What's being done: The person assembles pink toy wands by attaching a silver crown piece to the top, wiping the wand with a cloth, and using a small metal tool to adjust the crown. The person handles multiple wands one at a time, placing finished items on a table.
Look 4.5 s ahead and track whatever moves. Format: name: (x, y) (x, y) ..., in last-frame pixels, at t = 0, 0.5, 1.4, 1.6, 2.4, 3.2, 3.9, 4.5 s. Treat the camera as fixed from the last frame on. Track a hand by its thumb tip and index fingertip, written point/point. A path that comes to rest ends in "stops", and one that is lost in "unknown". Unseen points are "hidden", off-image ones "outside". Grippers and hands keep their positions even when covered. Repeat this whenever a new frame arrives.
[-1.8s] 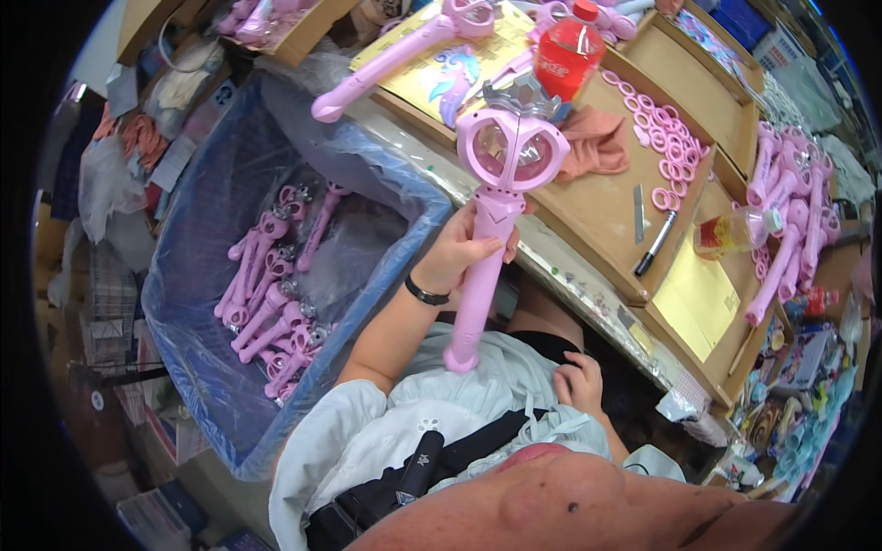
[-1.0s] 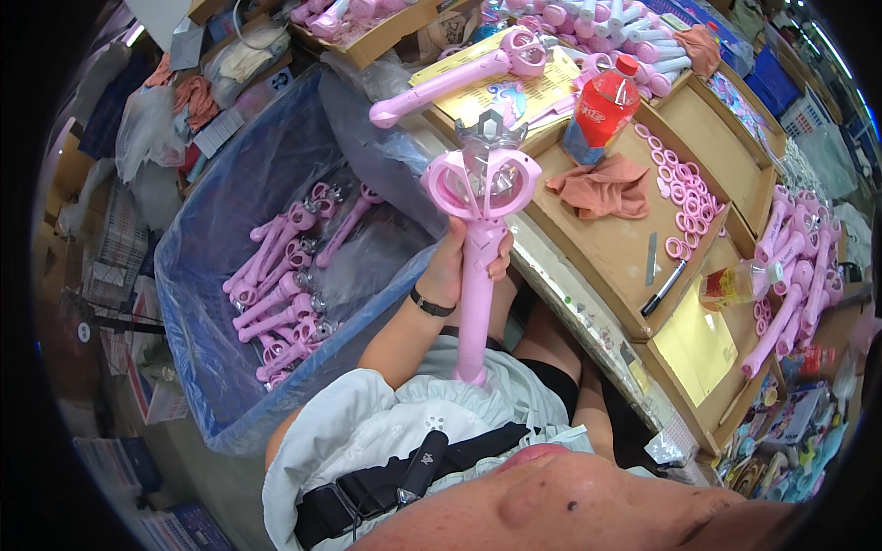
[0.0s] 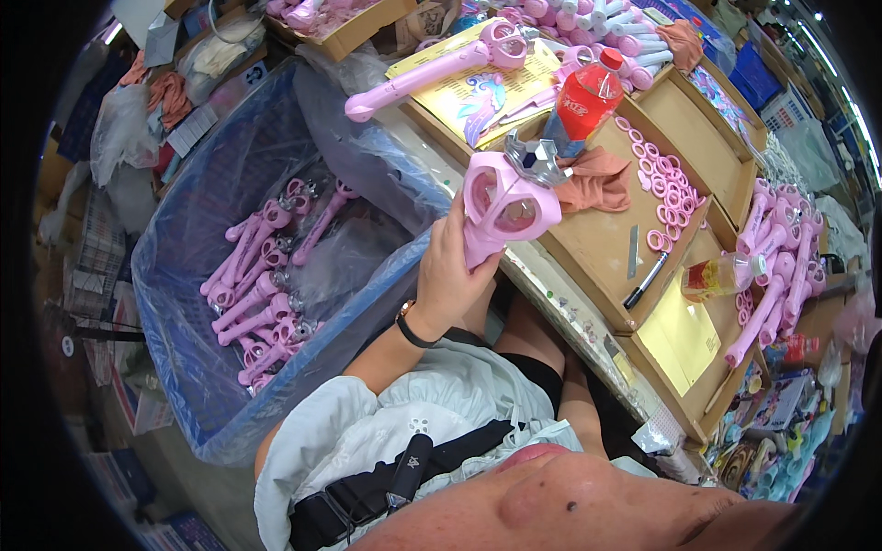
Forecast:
pink toy wand with silver crown: (485, 237) (494, 245) (479, 248) (481, 248) (482, 283) (429, 252) (446, 256) (436, 254)
left hand: (495, 251)/(459, 192) (503, 262)/(477, 203) (493, 282)/(506, 255) (473, 255)/(507, 245) (478, 295)/(505, 272) (392, 255)/(450, 215) (412, 255)/(466, 220) (398, 254)/(451, 214)

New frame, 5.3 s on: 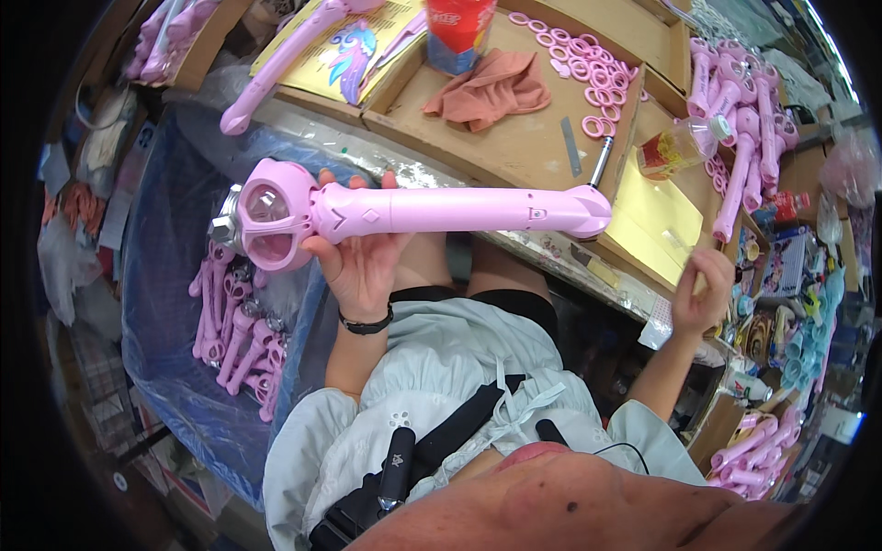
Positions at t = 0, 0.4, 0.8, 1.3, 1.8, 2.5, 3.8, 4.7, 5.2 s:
pink toy wand with silver crown: (386, 212) (365, 238) (364, 237) hidden hidden (368, 241) (409, 118) (413, 146) (406, 165)
clear printed label sticker: (678, 248) (489, 234) (474, 230) (473, 230) (473, 230) (472, 226) (454, 219) (452, 249) (463, 281)
left hand: (304, 252)/(321, 177) (303, 287)/(312, 201) (303, 283)/(317, 199) unknown
right hand: (693, 259)/(698, 255) (518, 241)/(523, 233) (506, 238)/(511, 230) unknown

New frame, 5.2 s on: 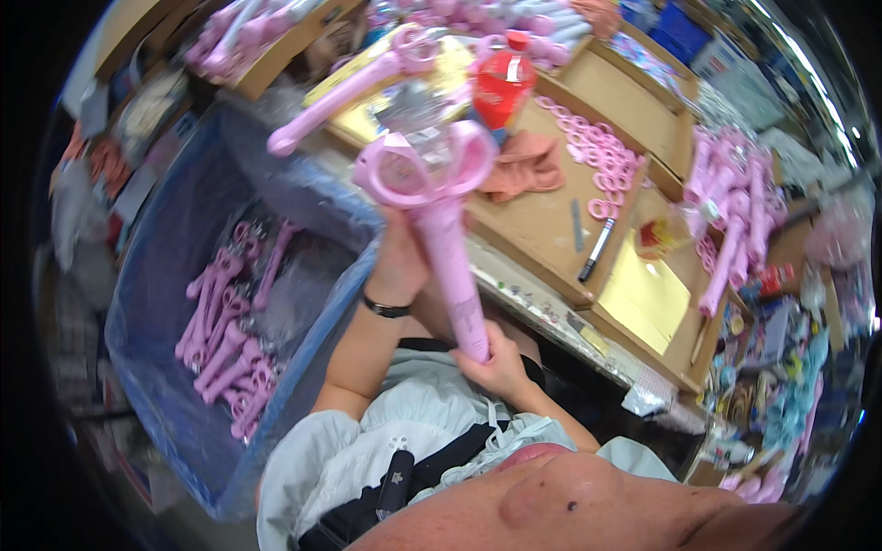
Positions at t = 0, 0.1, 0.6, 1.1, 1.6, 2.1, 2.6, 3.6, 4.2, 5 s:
pink toy wand with silver crown: (438, 220) (433, 228) (673, 104) (675, 128) (669, 134) stops
pink toy wand with silver crown: (719, 186) (719, 186) (719, 186) (719, 186) (719, 186) (719, 186) (710, 197) (707, 134) (687, 131) (687, 131)
yellow drink bottle with white cap: (670, 231) (670, 231) (670, 231) (670, 231) (674, 228) (668, 194) stops
yellow label sheet: (644, 293) (644, 293) (644, 293) (644, 293) (644, 293) (644, 293) (644, 293) (644, 293) (647, 295) (546, 264)
clear printed label sticker: (471, 331) (463, 321) (670, 115) (674, 139) hidden hidden hidden hidden hidden hidden
left hand: (375, 206)/(442, 181) (352, 194)/(427, 155) (455, 268)/(465, 263) (449, 296)/(457, 288) (483, 316)/(493, 303) (479, 336)/(490, 327) (485, 334)/(493, 325) (486, 316)/(490, 310) (479, 330)/(485, 322) (453, 262)/(499, 252)
right hand: (454, 354)/(467, 321) (452, 364)/(462, 327) (650, 136)/(667, 137) (663, 146)/(679, 151) (672, 214)/(718, 216) (665, 204)/(694, 202) (672, 219)/(688, 225) (694, 153)/(708, 153) (657, 273)/(670, 263) (566, 320)/(558, 297)

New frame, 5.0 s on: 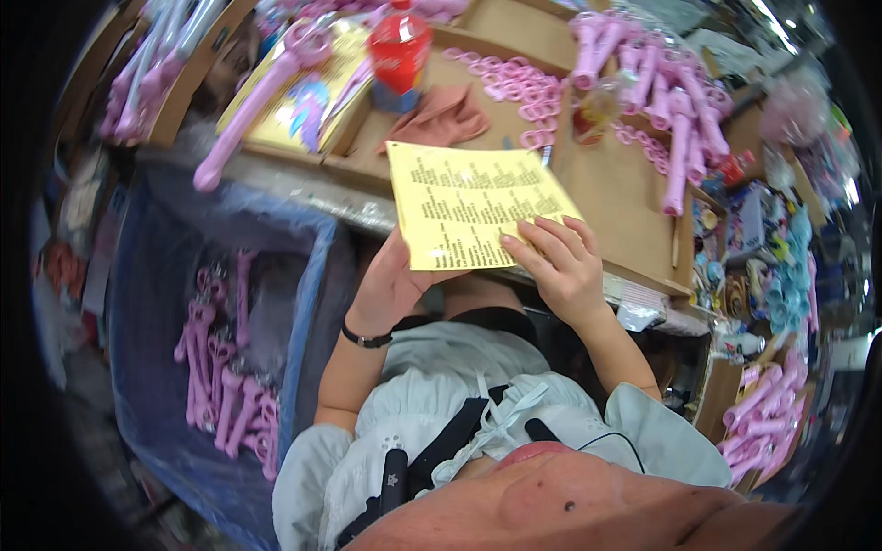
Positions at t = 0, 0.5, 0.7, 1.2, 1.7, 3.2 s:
yellow label sheet: (480, 207) (466, 218) (467, 214) (450, 261) (482, 298) (604, 213)
left hand: (392, 234)/(439, 211) (399, 267)/(393, 228) (399, 273)/(388, 234) (489, 310)/(485, 242) (474, 311)/(478, 298) (571, 238)/(566, 198)
right hand: (526, 258)/(510, 237) (548, 240)/(558, 210) (541, 247)/(546, 209) (515, 293)/(508, 245) (520, 270)/(521, 264) (613, 144)/(634, 120)

